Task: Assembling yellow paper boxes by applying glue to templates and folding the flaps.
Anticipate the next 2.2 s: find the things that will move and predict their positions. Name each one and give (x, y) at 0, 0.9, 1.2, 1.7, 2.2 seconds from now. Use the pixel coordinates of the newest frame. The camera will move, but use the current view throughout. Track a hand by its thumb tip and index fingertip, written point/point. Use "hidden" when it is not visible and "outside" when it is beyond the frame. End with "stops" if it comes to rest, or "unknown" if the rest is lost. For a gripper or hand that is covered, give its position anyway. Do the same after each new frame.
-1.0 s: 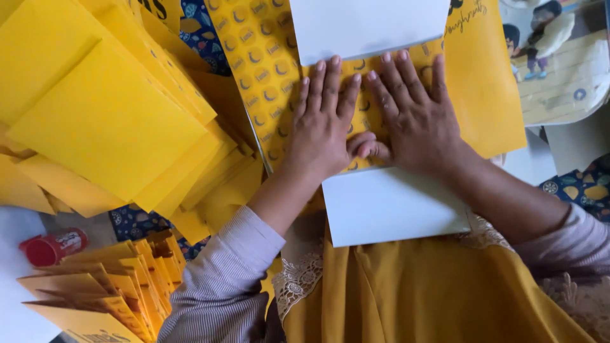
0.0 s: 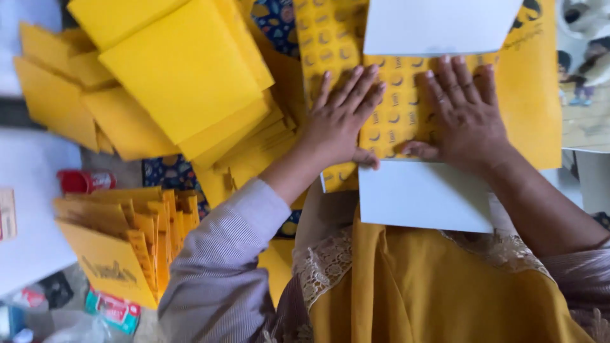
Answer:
yellow patterned paper box with white flaps: (427, 108) (424, 113) (429, 111) (435, 112) (456, 113)
left hand: (382, 172)/(383, 82) (383, 162)/(383, 79) (377, 159)/(381, 79) (385, 171)/(386, 77) (428, 149)/(392, 77)
right hand: (407, 151)/(428, 72) (424, 121)/(442, 59) (550, 79)/(509, 37) (487, 125)/(514, 71) (483, 147)/(544, 93)

